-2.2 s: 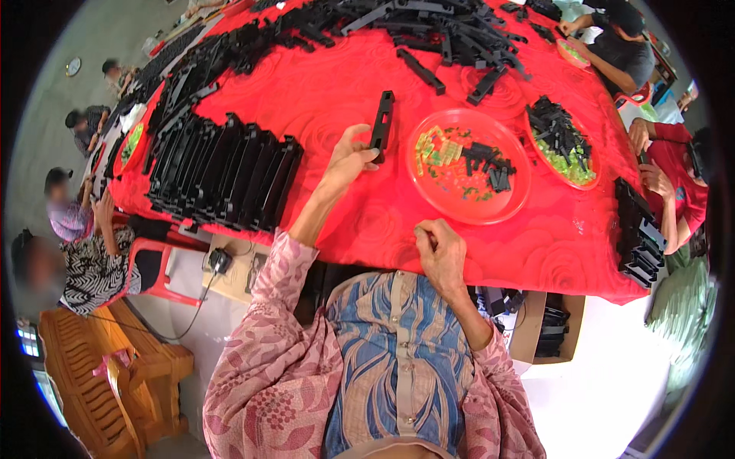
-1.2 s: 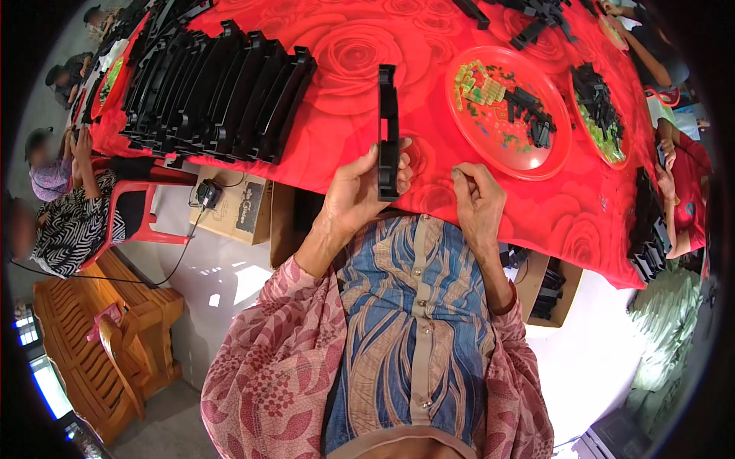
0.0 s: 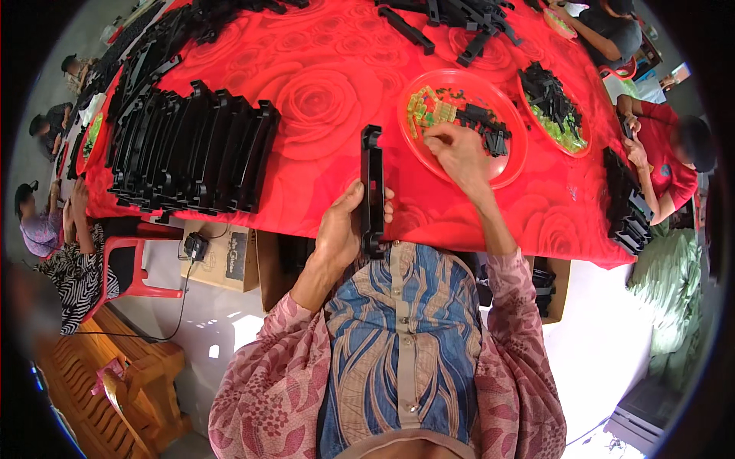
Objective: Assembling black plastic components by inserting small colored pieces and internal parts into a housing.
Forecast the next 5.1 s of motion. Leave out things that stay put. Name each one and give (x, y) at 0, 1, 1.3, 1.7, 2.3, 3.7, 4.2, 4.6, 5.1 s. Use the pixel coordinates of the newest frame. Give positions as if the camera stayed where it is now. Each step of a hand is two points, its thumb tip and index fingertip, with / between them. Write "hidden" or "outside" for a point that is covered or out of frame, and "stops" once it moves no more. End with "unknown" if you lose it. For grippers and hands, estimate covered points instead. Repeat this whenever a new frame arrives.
long black plastic housing: (372, 192) (371, 190) (374, 190) (384, 195) (395, 209) (397, 198) (397, 200) (397, 202) (398, 208)
small yellow-green vial: hidden hidden hidden (418, 195) (402, 214) (400, 214) stops
left hand: (360, 185)/(380, 181) (355, 184)/(377, 179) (355, 185)/(378, 180) (367, 192)/(383, 189) (398, 238)/(397, 214) (395, 228)/(394, 219) (397, 231)/(395, 222) (394, 238)/(391, 220) (395, 238)/(395, 219)
right hand: (431, 139)/(428, 135) (427, 131)/(424, 125) (438, 146)/(438, 143) (427, 185)/(428, 176) (409, 204)/(412, 198) (410, 217)/(407, 203) (412, 214)/(409, 204) (407, 216)/(408, 210) (412, 215)/(412, 210)

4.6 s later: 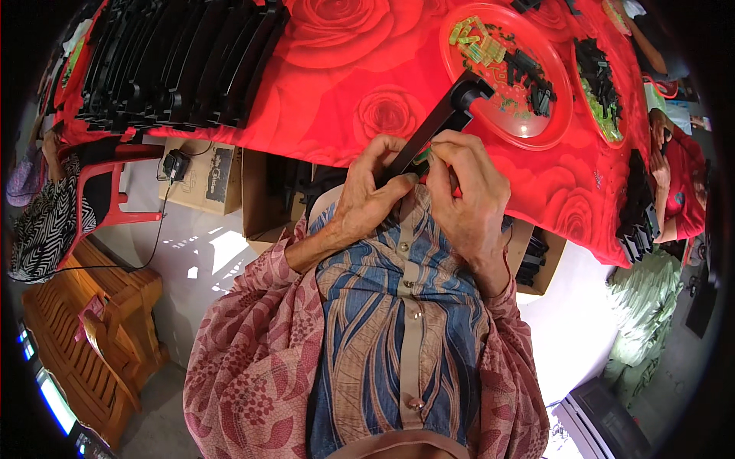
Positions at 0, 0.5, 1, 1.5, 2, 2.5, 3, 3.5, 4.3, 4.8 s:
long black plastic housing: (423, 138) (422, 144) (422, 145) (425, 139) (428, 138) (438, 173) (416, 198) (418, 199) (424, 181) (430, 185)
small yellow-green vial: (421, 156) (424, 159) (425, 159) (425, 153) (424, 149) (440, 180) hidden hidden (425, 187) (424, 194)
left hand: (412, 179)/(411, 157) (413, 181)/(416, 157) (418, 174)/(416, 159) (417, 166)/(412, 156) (416, 159)/(414, 156) (415, 181)/(411, 169) (400, 207)/(396, 190) (397, 206)/(396, 182) (413, 192)/(408, 184) (411, 198)/(414, 180)
right hand: (436, 158)/(441, 152) (442, 158)/(446, 153) (439, 159)/(440, 145) (434, 159)/(435, 143) (448, 168)/(468, 143) (472, 176)/(490, 124) (432, 212)/(428, 193) (429, 214)/(424, 188) (475, 136)/(464, 145) (462, 138)/(455, 154)

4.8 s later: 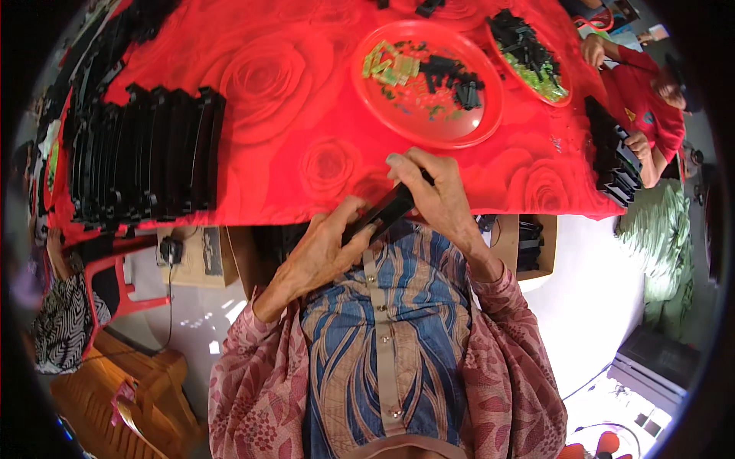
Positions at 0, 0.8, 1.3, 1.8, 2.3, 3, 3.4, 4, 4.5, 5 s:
long black plastic housing: (380, 215) (388, 210) (343, 178) (344, 169) (343, 171) (343, 171) (343, 169) (335, 171) (337, 173) (341, 175)
small yellow-green vial: (378, 225) (385, 218) (347, 180) hidden hidden hidden hidden hidden hidden hidden
small black plastic insert: hidden hidden hidden hidden (426, 99) (423, 108) (410, 114) (401, 124) (377, 159) (382, 164)
left hand: (368, 232)/(367, 215) (374, 230)/(381, 191) (328, 161)/(350, 158) (343, 156)/(353, 154) (348, 160)/(353, 159) (348, 160)/(352, 157) (359, 164)/(351, 161) (357, 166)/(348, 155) (363, 168)/(351, 153) (370, 179)/(352, 153)
right hand: (393, 163)/(395, 179) (404, 149)/(407, 167) (443, 88)/(445, 83) (439, 96)/(441, 89) (433, 103)/(438, 103) (432, 115)/(433, 109) (426, 121)/(431, 114) (412, 130)/(411, 121) (391, 177)/(381, 164) (401, 161)/(402, 148)

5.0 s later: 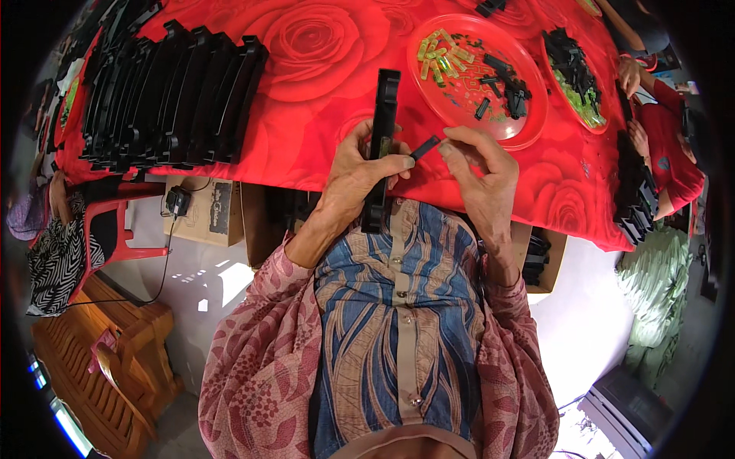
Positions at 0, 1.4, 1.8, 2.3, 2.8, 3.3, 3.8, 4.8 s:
long black plastic housing: (380, 150) (394, 191) (382, 192) (375, 191) (373, 192) (372, 193) stops
small black plastic insert: (425, 148) (438, 166) (408, 180) (377, 195) (376, 197) (377, 201) (381, 196) (376, 202)
left hand: (410, 161)/(395, 132) (374, 180)/(392, 177) (365, 217)/(371, 197) (363, 215)/(368, 200) (363, 215)/(366, 197) (351, 223)/(364, 198) (367, 212)/(367, 203) (362, 219)/(370, 198)
right hand: (446, 149)/(450, 136) (453, 167)/(457, 165) (410, 185)/(413, 185) (395, 184)/(398, 183) (393, 187)/(401, 188) (394, 191)/(404, 189) (398, 187)/(409, 187) (392, 190)/(400, 190)

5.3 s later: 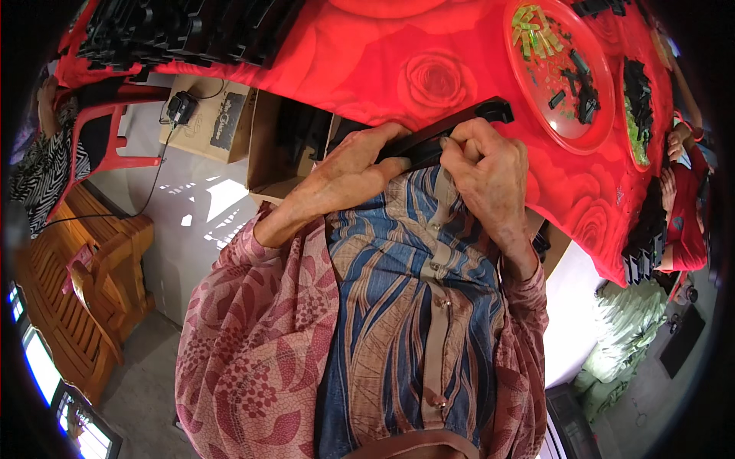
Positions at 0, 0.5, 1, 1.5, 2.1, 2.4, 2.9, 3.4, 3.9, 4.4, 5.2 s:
long black plastic housing: (416, 141) (418, 137) (422, 135) (432, 164) (427, 166) (425, 164) (428, 174) (424, 170) (424, 171) (421, 170) (419, 165)
small black plastic insert: (424, 154) (423, 150) (428, 158) (434, 167) (432, 170) (432, 171) hidden hidden hidden hidden hidden
left hand: (401, 161)/(407, 140) (411, 151)/(405, 140) (411, 150)/(404, 143) (404, 168)/(399, 164) (416, 170)/(416, 160) (416, 171)/(410, 158) (418, 181)/(411, 169) (414, 179)/(409, 164) (418, 178)/(410, 166) (414, 178)/(408, 167) (424, 177)/(423, 167)
right hand: (449, 145)/(460, 148) (442, 145)/(453, 147) (442, 143)/(454, 149) (465, 173)/(475, 149) (450, 164)/(458, 154) (447, 163)/(457, 155) (452, 186)/(454, 170) (449, 184)/(456, 173) (449, 183)/(454, 172) (449, 182)/(453, 174) (457, 177)/(461, 159)

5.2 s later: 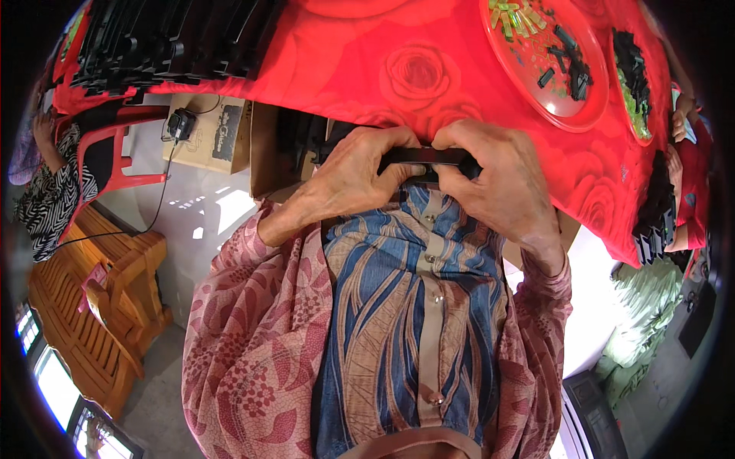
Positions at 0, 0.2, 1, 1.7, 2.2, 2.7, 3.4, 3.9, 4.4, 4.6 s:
long black plastic housing: (407, 158) (408, 159) (458, 98) (463, 91) (466, 122) (460, 132) (459, 135) (466, 136) (469, 126) (471, 129)
left hand: (414, 170)/(413, 160) (413, 170)/(412, 162) (444, 106)/(459, 88) (338, 32)/(412, 41) (395, 94)/(411, 92) (438, 149)/(446, 132) (438, 136)/(443, 128) (437, 138)/(440, 125) (432, 133)/(439, 116) (438, 140)/(444, 120)
right hand: (445, 167)/(447, 148) (446, 167)/(450, 153) (492, 121)/(498, 88) (523, 112)/(515, 101) (529, 94)/(527, 99) (488, 90)/(497, 101) (486, 117)/(513, 95) (474, 132)/(519, 104) (465, 135)/(514, 102) (465, 137)/(512, 99)

